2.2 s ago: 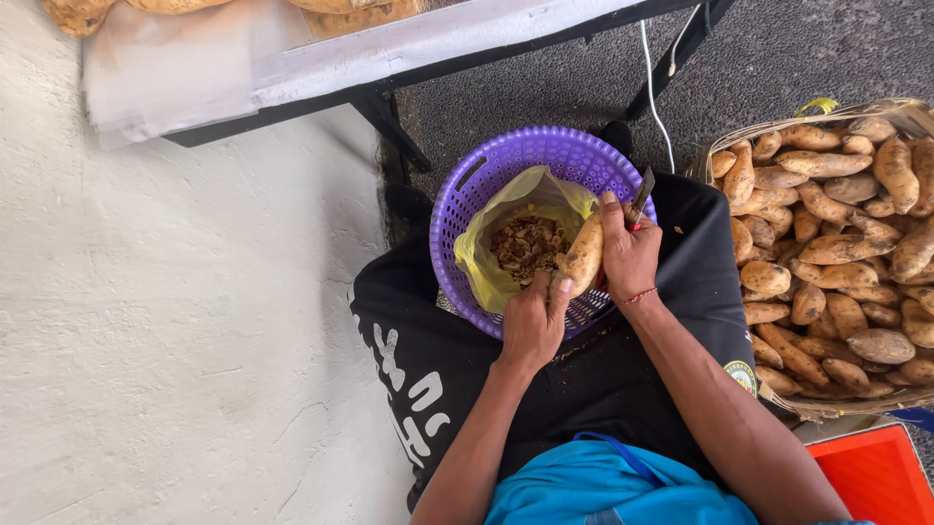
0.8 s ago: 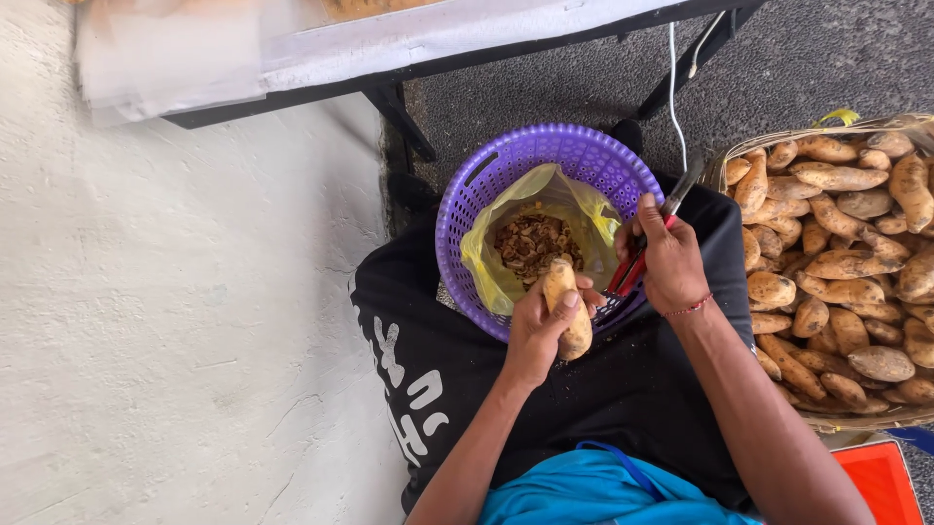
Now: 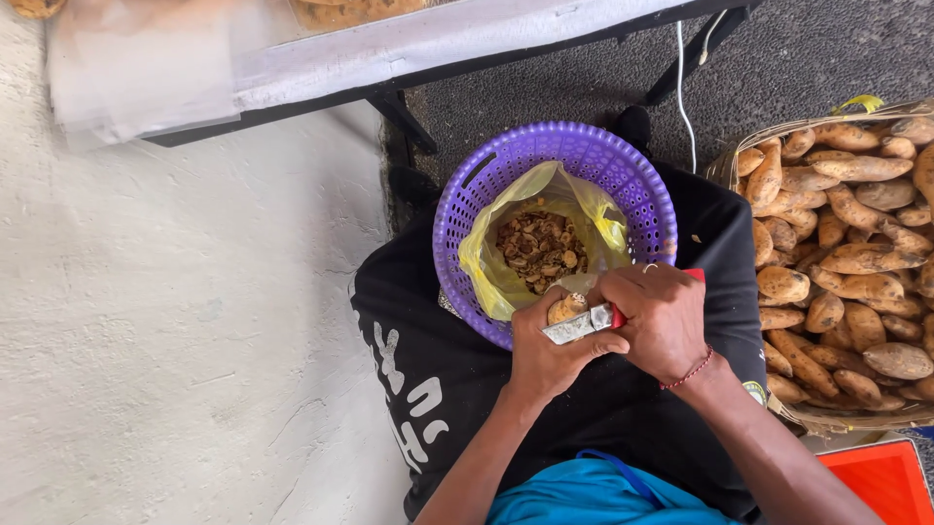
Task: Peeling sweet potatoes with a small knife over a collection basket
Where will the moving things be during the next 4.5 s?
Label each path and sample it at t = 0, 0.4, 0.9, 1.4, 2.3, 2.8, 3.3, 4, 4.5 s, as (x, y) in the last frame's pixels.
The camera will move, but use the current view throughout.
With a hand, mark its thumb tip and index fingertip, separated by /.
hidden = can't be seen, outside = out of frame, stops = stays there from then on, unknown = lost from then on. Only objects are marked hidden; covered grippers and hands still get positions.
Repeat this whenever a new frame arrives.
small red-handled knife: (610, 316) (608, 318) (607, 315) (601, 314) (656, 268) (622, 318) (625, 303) (619, 302) (653, 302)
small sweet potato: (566, 316) (566, 320) (563, 328) (558, 328) (562, 335) (577, 327) (583, 330) (576, 313) (574, 320)
left hand: (628, 337)/(584, 320) (630, 332)/(582, 323) (621, 331)/(580, 336) (610, 325)/(566, 338) (565, 288)/(571, 298) (637, 345)/(605, 315) (642, 320)/(614, 308) (627, 315)/(606, 309) (630, 334)/(594, 326)
right hand: (578, 309)/(618, 310) (577, 325)/(617, 316) (586, 313)/(608, 315) (589, 320)/(621, 325) (657, 279)/(660, 286) (606, 304)/(629, 312) (615, 288)/(627, 298) (609, 288)/(623, 299) (642, 308)/(659, 304)

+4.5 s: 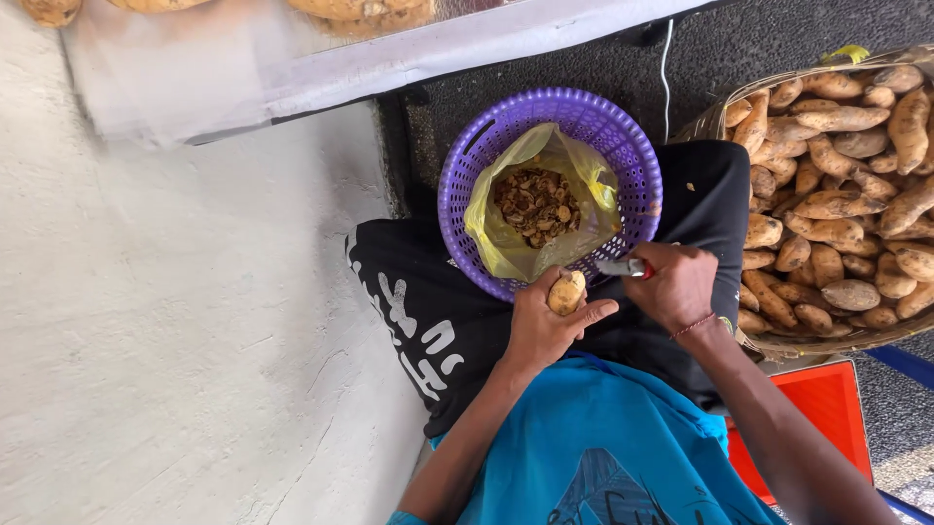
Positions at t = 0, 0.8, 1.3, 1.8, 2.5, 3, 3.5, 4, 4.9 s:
small red-handled knife: (635, 268) (623, 288) (620, 295) (612, 300) (634, 286) (612, 300) (614, 305) (620, 308) (638, 286)
small sweet potato: (566, 296) (573, 305) (572, 298) (572, 299) (567, 310) (571, 301) (571, 309) (569, 309) (575, 332)
left hand: (612, 308)/(582, 300) (627, 317)/(580, 297) (623, 325)/(570, 290) (625, 328)/(572, 292) (603, 308)/(573, 295) (586, 315)/(584, 293) (596, 321)/(588, 303) (593, 317)/(577, 297) (598, 326)/(591, 319)
right hand: (625, 273)/(639, 270) (604, 285)/(621, 284) (607, 295)/(624, 292) (601, 302)/(619, 298) (621, 291)/(628, 286) (609, 290)/(614, 295) (608, 294)/(614, 299) (611, 308)/(618, 306) (636, 289)/(647, 291)

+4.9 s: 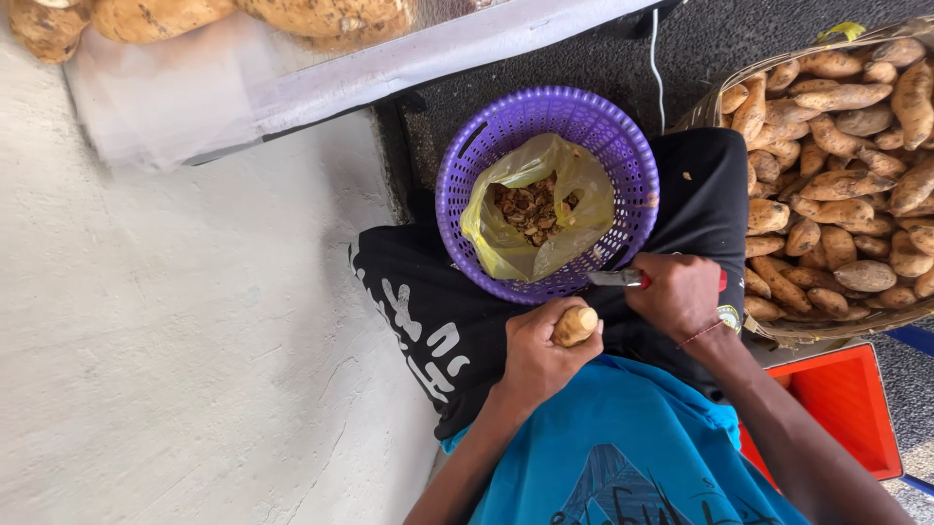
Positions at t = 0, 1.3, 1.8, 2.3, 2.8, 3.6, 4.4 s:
small red-handled knife: (639, 279) (616, 272) (635, 259) (606, 297) (615, 309) (616, 307) (628, 313)
small sweet potato: (574, 327) (562, 307) (554, 328) (558, 326) (572, 329) (574, 320) (582, 335)
left hand: (596, 320)/(589, 314) (546, 263)/(587, 232) (580, 286)/(587, 300) (609, 319)/(594, 317) (619, 348)/(586, 341) (626, 344)/(585, 323) (630, 370)/(585, 344)
right hand: (637, 281)/(648, 283) (558, 304)/(550, 259) (607, 246)/(632, 285) (595, 283)/(602, 291) (600, 301)/(614, 308) (605, 297)/(613, 304) (613, 301)/(626, 315)

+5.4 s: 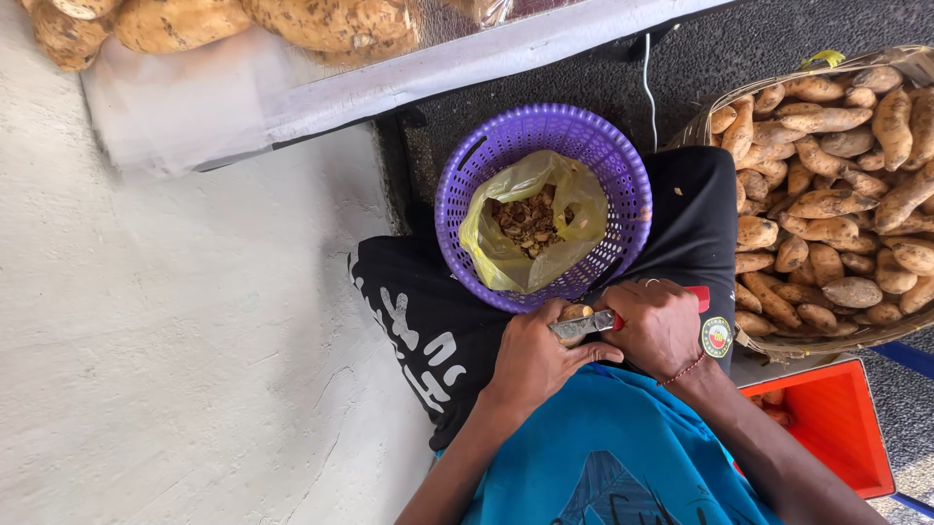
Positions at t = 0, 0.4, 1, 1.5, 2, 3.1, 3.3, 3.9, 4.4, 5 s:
small red-handled knife: (611, 318) (617, 317) (616, 320) (607, 323) (655, 298) (654, 299) (646, 290) (641, 302) outside outside
small sweet potato: (572, 324) (573, 327) (569, 325) (572, 328) (565, 342) (564, 342) (550, 312) (557, 266) outside hidden
left hand: (621, 354)/(574, 317) (619, 356)/(573, 317) (611, 359)/(579, 325) (620, 366)/(584, 329) (609, 383)/(573, 344) (615, 376)/(572, 336) (597, 322)/(571, 305) (495, 271)/(538, 226) (550, 294)/(567, 290) (567, 301)/(569, 293)
right hand: (601, 316)/(611, 315) (605, 310)/(615, 314) (605, 314)/(611, 316) (595, 309)/(605, 317) (649, 298)/(651, 299) (653, 304)/(662, 304) (643, 295)/(654, 298) (595, 304)/(585, 336) outside outside

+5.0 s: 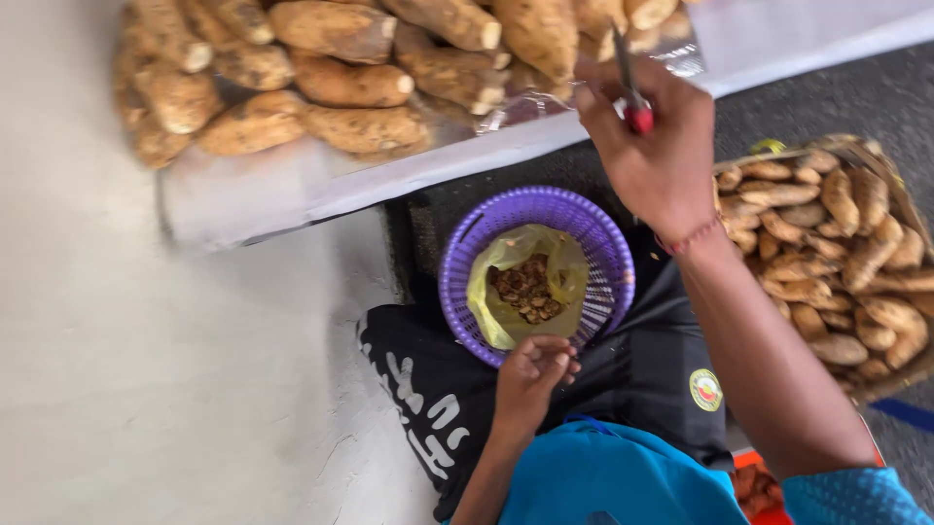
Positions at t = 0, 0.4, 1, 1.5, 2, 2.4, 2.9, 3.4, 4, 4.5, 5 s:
small red-handled knife: (633, 99) (788, 288) (742, 290) (737, 271) (820, 342) (639, 346) (593, 309) (587, 275) (607, 264) (595, 272) (569, 316)
long curved sweet potato: hidden hidden hidden hidden (766, 273) (565, 295) (566, 331) (561, 348) (573, 330) (562, 342) (546, 343)
left hand: (564, 353)/(565, 347) (536, 336)/(542, 316) (550, 374)/(549, 359) (537, 380)/(537, 365) (589, 340)/(596, 326) (559, 289)/(551, 259) (541, 311)/(578, 305) (533, 313)/(583, 358) (545, 319)/(566, 326) (534, 322)/(559, 317) (523, 323)/(564, 349)
right hand: (587, 93)/(582, 79) (755, 280)/(743, 298) (724, 289)/(728, 299) (721, 266)/(723, 277) (794, 313)/(781, 322) (608, 343)/(600, 329) (551, 319)/(560, 264) (557, 267)/(551, 294) (577, 251)/(571, 279) (565, 277)/(569, 283) (536, 318)/(549, 273)

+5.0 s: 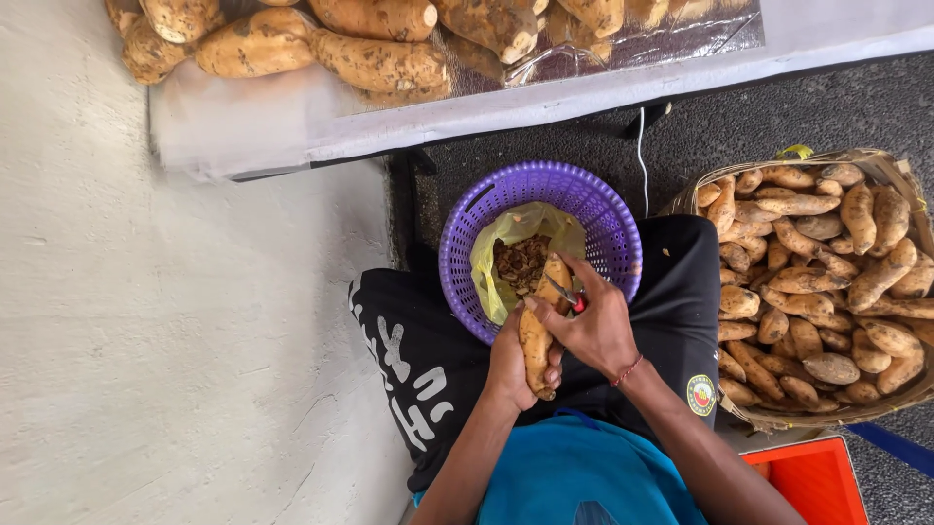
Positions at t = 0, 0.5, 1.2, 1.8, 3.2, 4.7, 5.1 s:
small red-handled knife: (571, 298) (612, 256) (603, 271) (627, 253) (610, 263) (607, 259) (586, 289)
long curved sweet potato: (541, 324) (571, 308) (563, 302) (574, 304) (559, 325) (571, 336) (555, 325)
left hand: (520, 300)/(559, 332) (587, 333)/(568, 312) (588, 337)/(549, 310) (588, 337)/(554, 323) (536, 305)/(576, 338) (551, 302)/(585, 319) (534, 297)/(573, 316)
right hand: (535, 296)/(555, 251) (572, 252)/(574, 257) (568, 266)/(583, 244) (598, 238)/(578, 263) (579, 255)/(581, 282) (576, 260)/(577, 276) (541, 298)/(561, 264)

